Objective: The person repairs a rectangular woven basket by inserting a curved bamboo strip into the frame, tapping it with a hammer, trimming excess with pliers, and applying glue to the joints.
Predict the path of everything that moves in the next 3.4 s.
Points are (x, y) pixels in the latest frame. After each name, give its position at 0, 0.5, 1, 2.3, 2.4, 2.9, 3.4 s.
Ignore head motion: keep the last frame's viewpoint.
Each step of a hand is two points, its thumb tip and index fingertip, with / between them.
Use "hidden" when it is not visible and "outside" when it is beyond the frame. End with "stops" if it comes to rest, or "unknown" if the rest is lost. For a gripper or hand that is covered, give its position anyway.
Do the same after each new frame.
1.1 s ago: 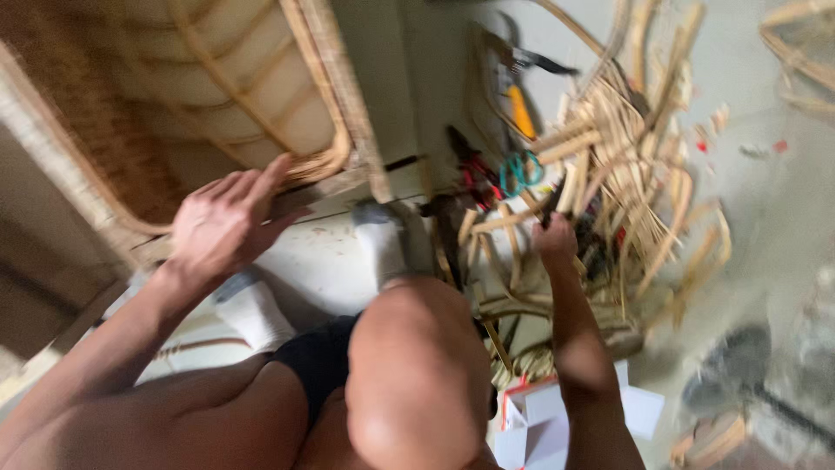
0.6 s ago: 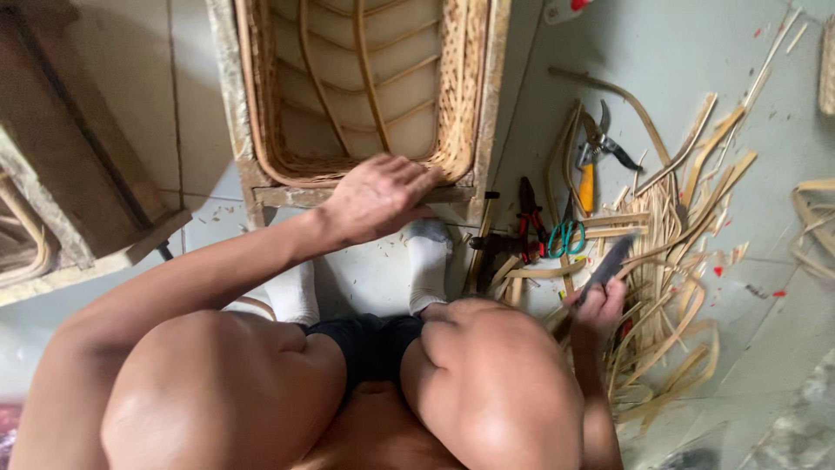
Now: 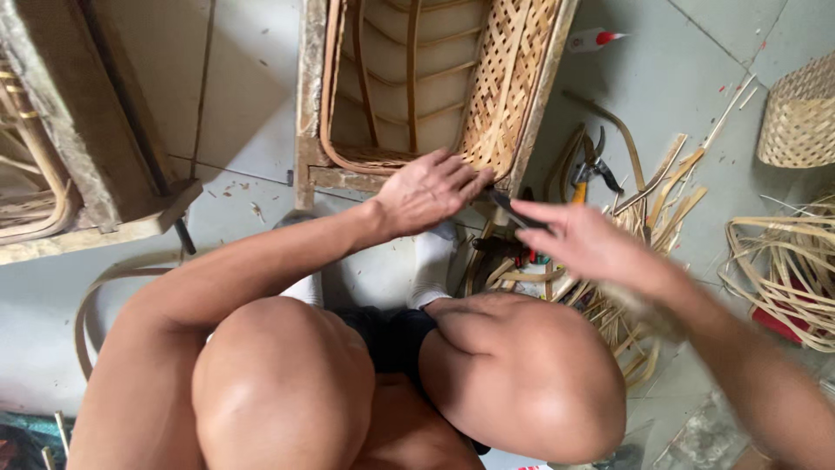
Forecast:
knife with dark blade and wooden handle: (574, 255) (550, 258) (567, 273) (436, 249) (440, 249) (428, 253) (422, 254)
left hand: (454, 196)/(489, 165) (456, 203)/(485, 171) (450, 203)/(484, 171) (338, 136)/(309, 82) (349, 142)/(305, 81) (357, 145)/(302, 77) (357, 139)/(300, 69)
right hand: (522, 238)/(513, 204) (516, 251)/(510, 209) (546, 221)/(525, 225) (369, 222)/(366, 178) (378, 225)/(378, 184) (370, 223)/(375, 182) (372, 224)/(352, 170)

